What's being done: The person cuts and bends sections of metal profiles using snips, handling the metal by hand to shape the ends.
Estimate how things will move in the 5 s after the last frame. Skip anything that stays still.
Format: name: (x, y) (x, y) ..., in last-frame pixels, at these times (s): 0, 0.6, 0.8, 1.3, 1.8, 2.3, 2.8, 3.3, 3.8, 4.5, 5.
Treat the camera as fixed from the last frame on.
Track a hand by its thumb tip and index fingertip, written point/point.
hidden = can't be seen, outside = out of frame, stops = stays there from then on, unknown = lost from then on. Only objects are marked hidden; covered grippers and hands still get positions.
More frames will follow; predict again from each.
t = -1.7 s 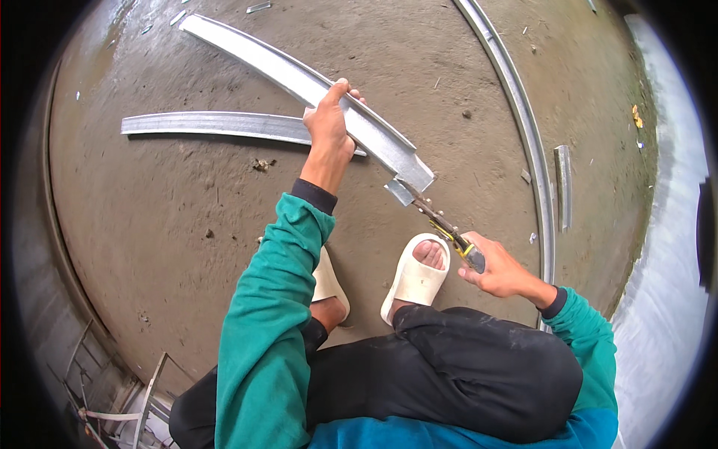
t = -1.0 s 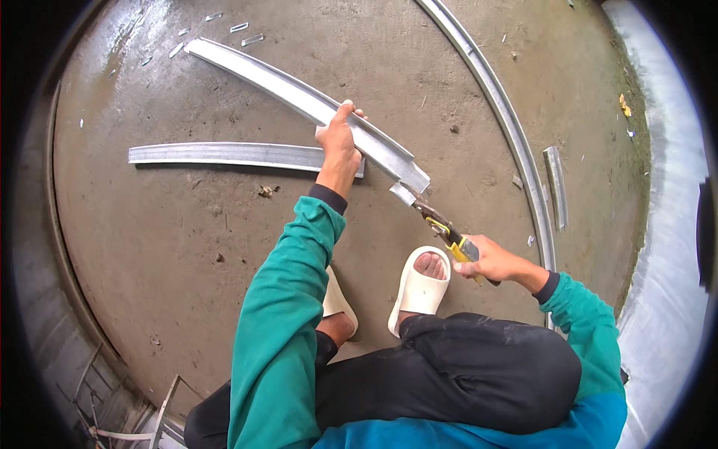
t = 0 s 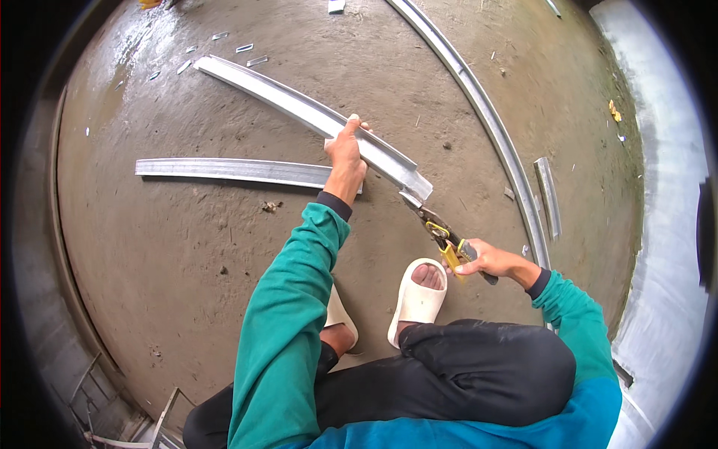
notched silver metal channel: (325, 119) (329, 123) (328, 123) (330, 128) (330, 126) (332, 125) (312, 115) (315, 121) (345, 125) (362, 118) (363, 107)
yellow-handled tin snips: (444, 236) (441, 247) (444, 248) (439, 257) (437, 253) (439, 249) (463, 225) (498, 227) stops
left hand: (357, 117)/(348, 121) (353, 119)/(354, 124) (333, 100)/(338, 109) (328, 102)/(328, 112) (330, 102)/(330, 109) (332, 101)/(333, 110) (298, 87)/(302, 97) (290, 96)/(293, 106) (298, 104)/(300, 115) (305, 97)/(306, 106) (306, 88)/(313, 96)
right hand: (457, 272)/(447, 262) (455, 285)/(448, 271) (464, 286)/(452, 273) (452, 297)/(440, 282) (454, 289)/(439, 272) (455, 284)/(441, 266) (494, 271)/(480, 251) (461, 215)/(467, 196) (456, 157)/(445, 157) (468, 150)/(463, 145) (465, 133)/(462, 138)

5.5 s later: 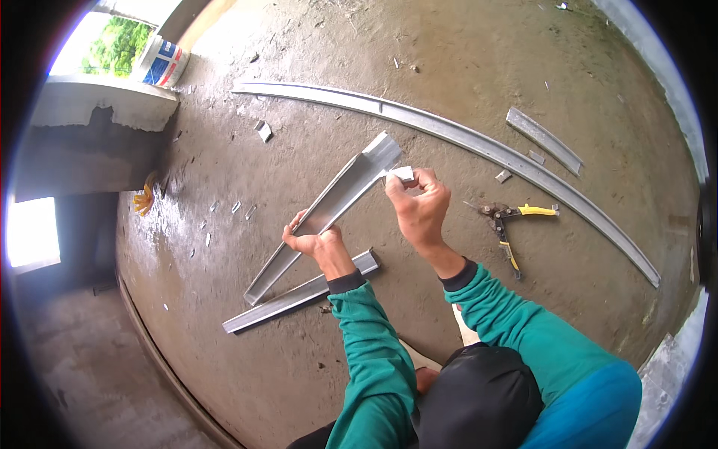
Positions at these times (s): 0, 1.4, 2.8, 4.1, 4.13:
notched silver metal channel: (316, 219) (309, 225) (320, 231) (330, 238) (330, 238)
yellow-handled tin snips: (505, 217) (505, 217) (509, 269) (486, 254) (487, 253)
left hand: (282, 225)/(290, 223) (280, 214)/(292, 216) (287, 216)/(297, 220) (297, 223)/(307, 226) (297, 223)/(307, 226)
right hand: (391, 177)/(393, 182) (403, 217)/(402, 222) (534, 287)/(512, 290) (520, 284)/(485, 259) (519, 285)/(486, 260)

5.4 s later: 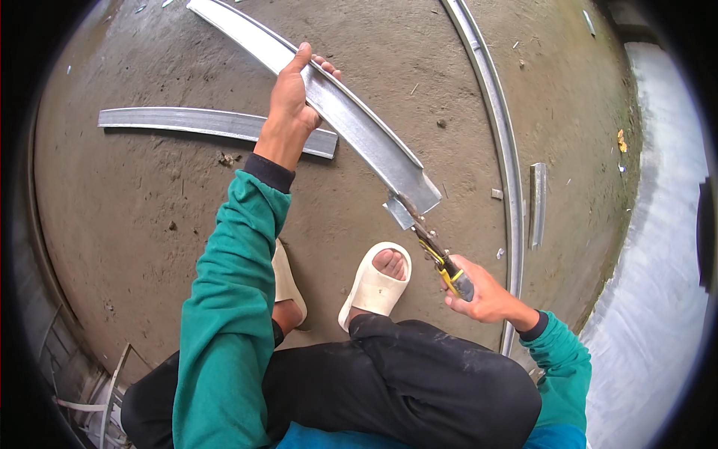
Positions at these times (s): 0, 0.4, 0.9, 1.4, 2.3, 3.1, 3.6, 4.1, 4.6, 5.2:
notched silver metal channel: (323, 94) (324, 92) (324, 82) (325, 64) (323, 68) (293, 35) (293, 35) (293, 35) (320, 33) (347, 50)
yellow-handled tin snips: (435, 253) (436, 249) (424, 223) (435, 196) (420, 208) (417, 192) (394, 178) (430, 200) (440, 283) (464, 236)
left hand: (307, 44)/(312, 59) (311, 43)/(315, 58) (325, 54)/(327, 64) (334, 42)/(334, 50) (328, 43)/(330, 53) (424, 258)/(426, 231) (399, 220)/(398, 223) (430, 257)/(414, 236) (353, 89)/(397, 63) (404, 99)/(425, 74)
right hand: (449, 301)/(439, 265) (458, 303)/(444, 268) (426, 252)/(438, 253) (448, 225)/(456, 222) (432, 242)/(436, 237) (418, 228)/(427, 228) (423, 222)/(415, 210) (463, 268)/(437, 243) (470, 341)/(430, 304) (448, 254)/(489, 232)

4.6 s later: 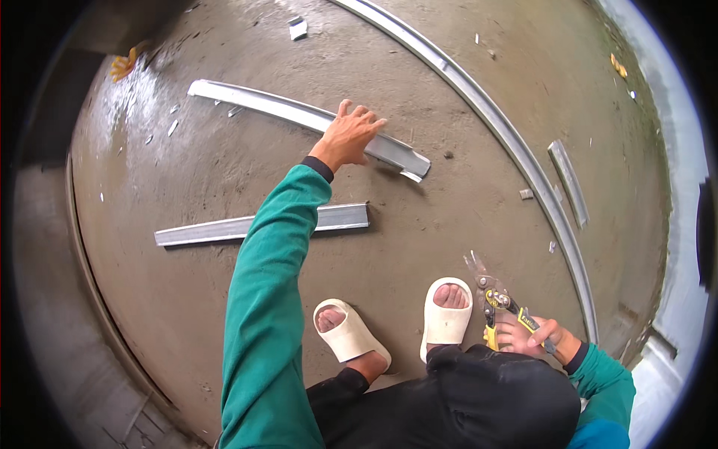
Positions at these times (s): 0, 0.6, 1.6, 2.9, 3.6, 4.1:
notched silver metal channel: (314, 118) (338, 133) (397, 134) (411, 111) (399, 117) (400, 120)
yellow-handled tin snips: (497, 301) (521, 247) stops
left hand: (364, 156)/(388, 117) (400, 158)/(404, 130) (467, 142)/(448, 113) (474, 124)/(457, 95) (481, 120)/(458, 93) (485, 126)/(466, 100)
right hand: (534, 347)/(492, 322) (500, 270)/(530, 235) (530, 141)/(519, 136) (534, 119)/(528, 128) (534, 118)/(530, 119) (539, 126)/(531, 133)

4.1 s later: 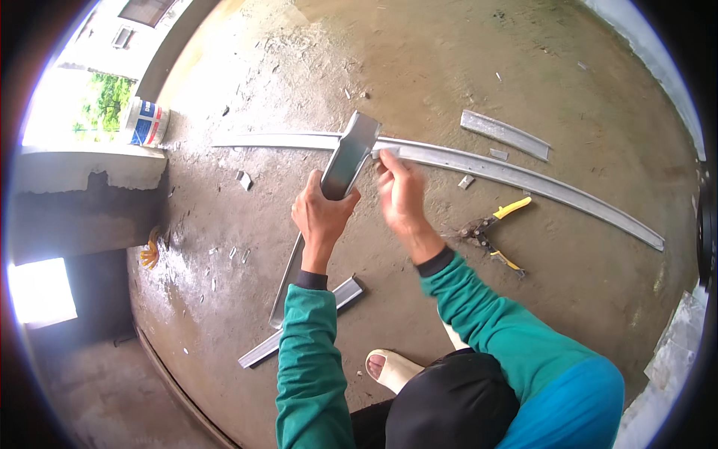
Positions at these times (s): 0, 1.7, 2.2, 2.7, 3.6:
notched silver metal channel: (316, 219) (279, 278) (223, 230) (165, 168) (280, 278)
left hand: (351, 188)/(328, 183) (321, 216)/(299, 205) unknown

